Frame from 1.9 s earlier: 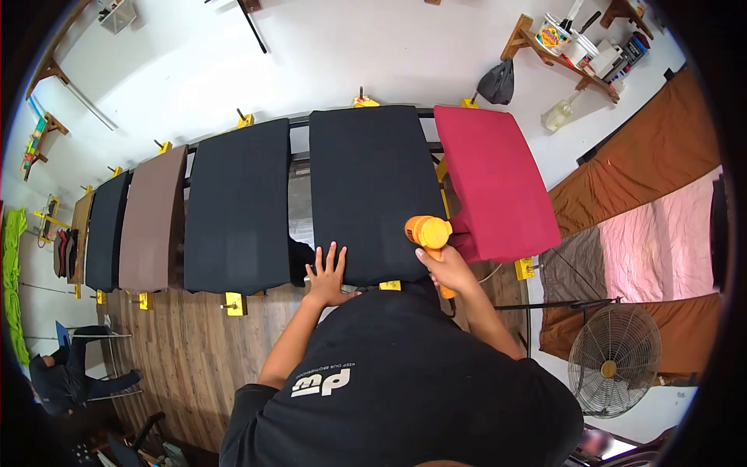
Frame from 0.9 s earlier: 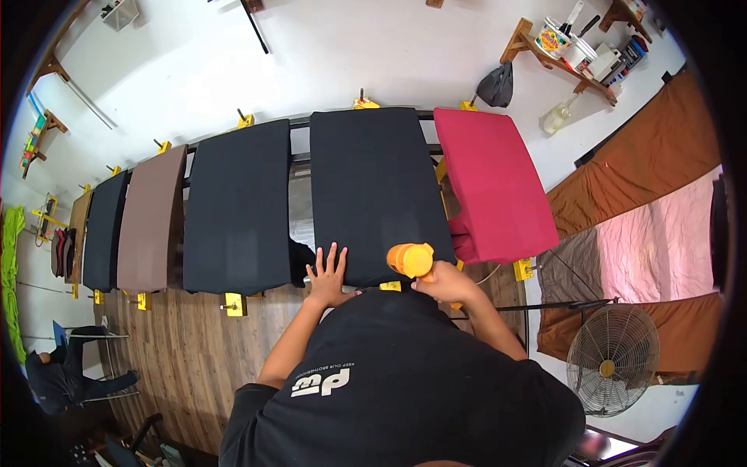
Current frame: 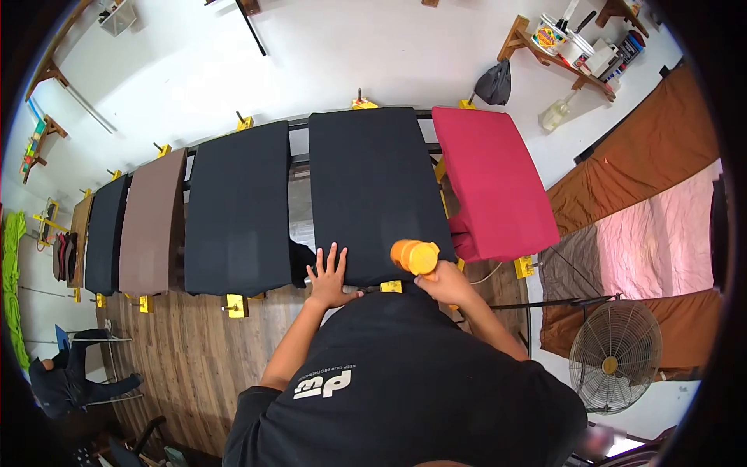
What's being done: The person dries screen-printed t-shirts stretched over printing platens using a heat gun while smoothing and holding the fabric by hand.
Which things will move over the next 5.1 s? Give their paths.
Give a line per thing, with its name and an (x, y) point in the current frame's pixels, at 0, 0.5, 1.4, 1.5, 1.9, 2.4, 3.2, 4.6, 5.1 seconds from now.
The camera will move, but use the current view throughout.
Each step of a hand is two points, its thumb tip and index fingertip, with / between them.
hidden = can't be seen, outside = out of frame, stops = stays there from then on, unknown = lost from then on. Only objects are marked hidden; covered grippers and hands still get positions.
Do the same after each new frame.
orange heat gun: (414, 257) (410, 220) (415, 209) (418, 209) (424, 258) (417, 247) (429, 263) (430, 239) (421, 218)
left hand: (359, 296)/(344, 247) (345, 306)/(345, 250) (360, 282)/(339, 253) (356, 271)/(341, 257) (350, 276)/(340, 255) (353, 275)/(339, 256) (348, 268)/(339, 259) (354, 282)/(343, 249) (359, 280)/(347, 240)
right hand: (417, 282)/(421, 280) (411, 247)/(419, 254) (411, 234)/(418, 232) (412, 234)/(419, 231) (425, 279)/(427, 270) (414, 271)/(419, 263) (427, 284)/(431, 275) (424, 263)/(429, 260) (416, 235)/(421, 230)

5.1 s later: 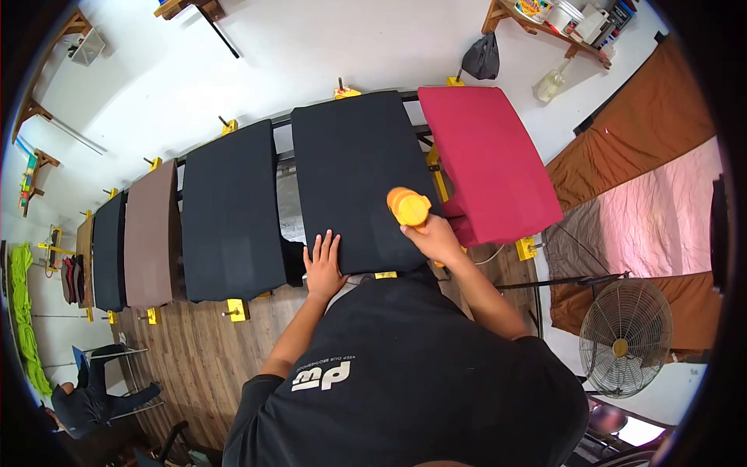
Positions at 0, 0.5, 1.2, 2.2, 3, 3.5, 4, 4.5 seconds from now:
orange heat gun: (409, 208) (433, 255) (417, 200) (424, 203) (445, 257) (456, 260) (455, 258) (453, 272)
left hand: (354, 274)/(337, 236) (373, 259)/(334, 234) (377, 266)/(338, 229) (369, 264)/(340, 229) stops
right hand: (403, 227)/(410, 220) (430, 275)/(433, 263) (410, 224)/(416, 228) (424, 229)/(426, 223) (440, 278)/(445, 260) (455, 284)/(453, 261) (454, 285)/(451, 271) (465, 288)/(456, 266)

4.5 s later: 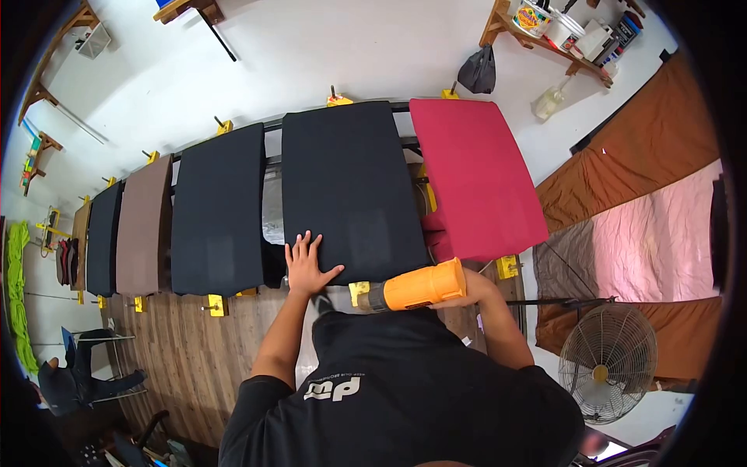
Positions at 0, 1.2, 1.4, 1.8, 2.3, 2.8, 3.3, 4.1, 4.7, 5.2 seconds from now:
orange heat gun: (420, 287) (401, 250) (391, 265) (427, 228) (442, 208) (437, 212) (408, 237) (386, 215) (413, 246) (408, 222)
left hand: (341, 267)/(317, 236) (311, 259)/(308, 239) (314, 256)/(309, 239) stops
right hand: (431, 304)/(423, 282) (403, 271)/(410, 254) (397, 285)/(399, 274) (424, 255)/(413, 252) (454, 226)/(432, 235) (440, 224)/(425, 236) (399, 254)/(403, 251) (376, 225)/(382, 215) (403, 261)/(409, 256) (397, 235)/(403, 231)

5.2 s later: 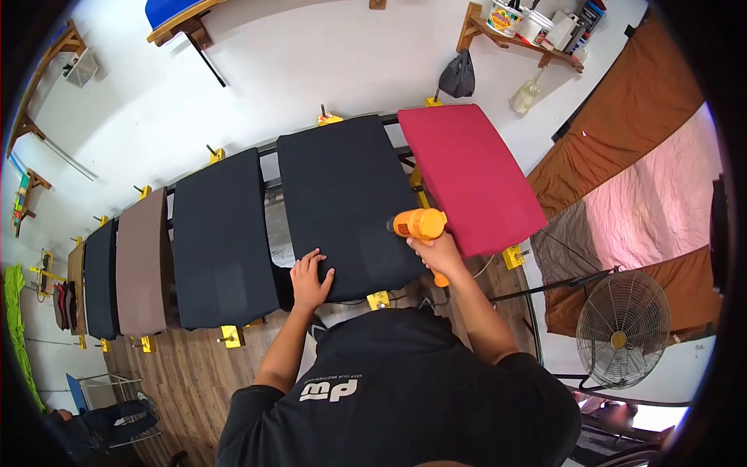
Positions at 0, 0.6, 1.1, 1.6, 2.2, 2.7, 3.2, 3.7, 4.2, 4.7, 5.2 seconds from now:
orange heat gun: (419, 225) (422, 254) (405, 230) (412, 269) (406, 269) (401, 269) (381, 234) (396, 290) (376, 224) (397, 286) (384, 224)
right hand: (410, 239)/(415, 235) (414, 272)/(420, 265) (398, 246)/(405, 239) (408, 284)/(415, 276) unknown

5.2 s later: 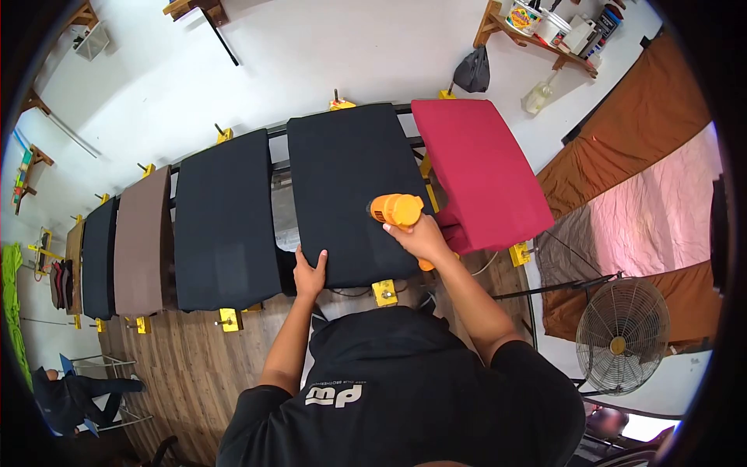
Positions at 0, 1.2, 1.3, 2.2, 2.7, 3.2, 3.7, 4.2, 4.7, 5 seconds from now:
orange heat gun: (396, 210) (404, 221) (410, 240) (408, 236) (404, 222) (417, 232) (422, 232) (418, 220) (422, 214) (425, 221)
right hand: (387, 229)/(395, 222) (395, 239)/(404, 231) (401, 255)/(411, 247) (393, 250)/(405, 243) (394, 237)/(403, 231) (411, 246)/(419, 240) (416, 247)/(420, 241) (412, 237)/(417, 230) (414, 230)/(419, 221) unknown

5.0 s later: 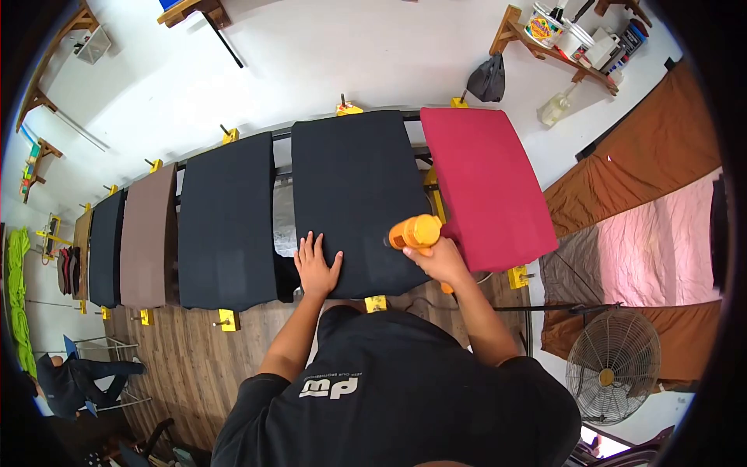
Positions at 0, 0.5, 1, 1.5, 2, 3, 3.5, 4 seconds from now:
orange heat gun: (419, 245) (424, 255) (428, 257) (422, 223) (420, 272) (397, 267) (381, 240) (390, 244)

